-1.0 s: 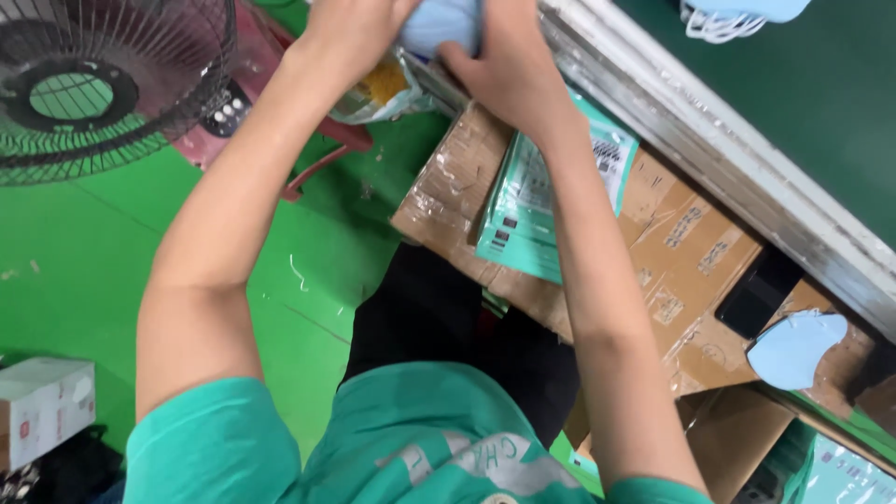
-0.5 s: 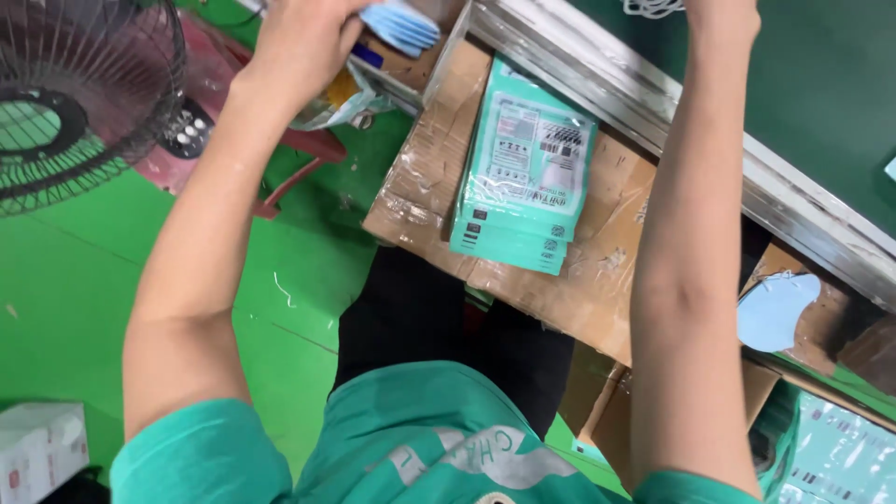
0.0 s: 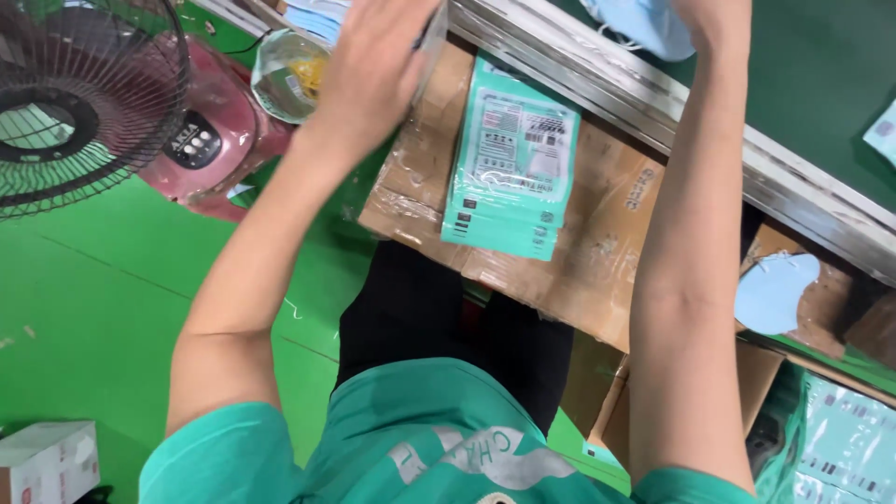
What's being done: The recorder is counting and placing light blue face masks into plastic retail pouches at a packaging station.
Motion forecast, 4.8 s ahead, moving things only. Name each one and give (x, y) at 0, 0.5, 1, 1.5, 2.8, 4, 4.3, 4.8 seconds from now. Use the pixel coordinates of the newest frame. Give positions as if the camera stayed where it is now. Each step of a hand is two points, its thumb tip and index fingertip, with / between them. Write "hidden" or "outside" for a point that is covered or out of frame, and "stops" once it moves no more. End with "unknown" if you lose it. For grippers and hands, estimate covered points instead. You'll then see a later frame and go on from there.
stack of light blue masks with white ear loops: (644, 22) (676, 252) (646, 306) (660, 300) (595, 250) (599, 283) (593, 278) (636, 235)
teal printed plastic pouch: (514, 151) (514, 151) (514, 151) (514, 151) (527, 166) (617, 208) (561, 202) (576, 212)
left hand: (423, 58)/outside (617, 238)/(648, 218) (617, 317)/(649, 250) (618, 308)/(642, 256) (522, 224)/(525, 218) (583, 292)/(595, 278) (542, 265)/(536, 234) (549, 288)/(547, 272)
right hand: (645, 13)/outside (704, 284)/(789, 246) (633, 314)/(701, 290) (665, 313)/(680, 297) (631, 253)/(624, 235) (613, 283)/(627, 277) (595, 275)/(637, 265) (595, 290)/(592, 274)

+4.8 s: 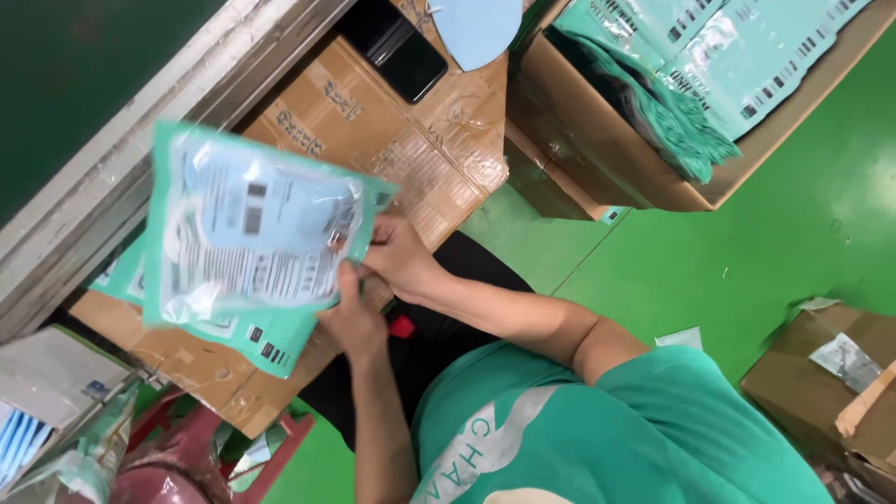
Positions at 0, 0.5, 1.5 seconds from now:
stack of light blue masks with white ear loops: (269, 210) (353, 293) (389, 328)
teal printed plastic pouch: (263, 227) (338, 301) (374, 329)
left hand: (348, 268)/(336, 258) (342, 310)/(306, 298) (352, 322)/(345, 325)
right hand: (337, 252)/(327, 240) (387, 272)/(384, 253) (387, 278)/(393, 268)

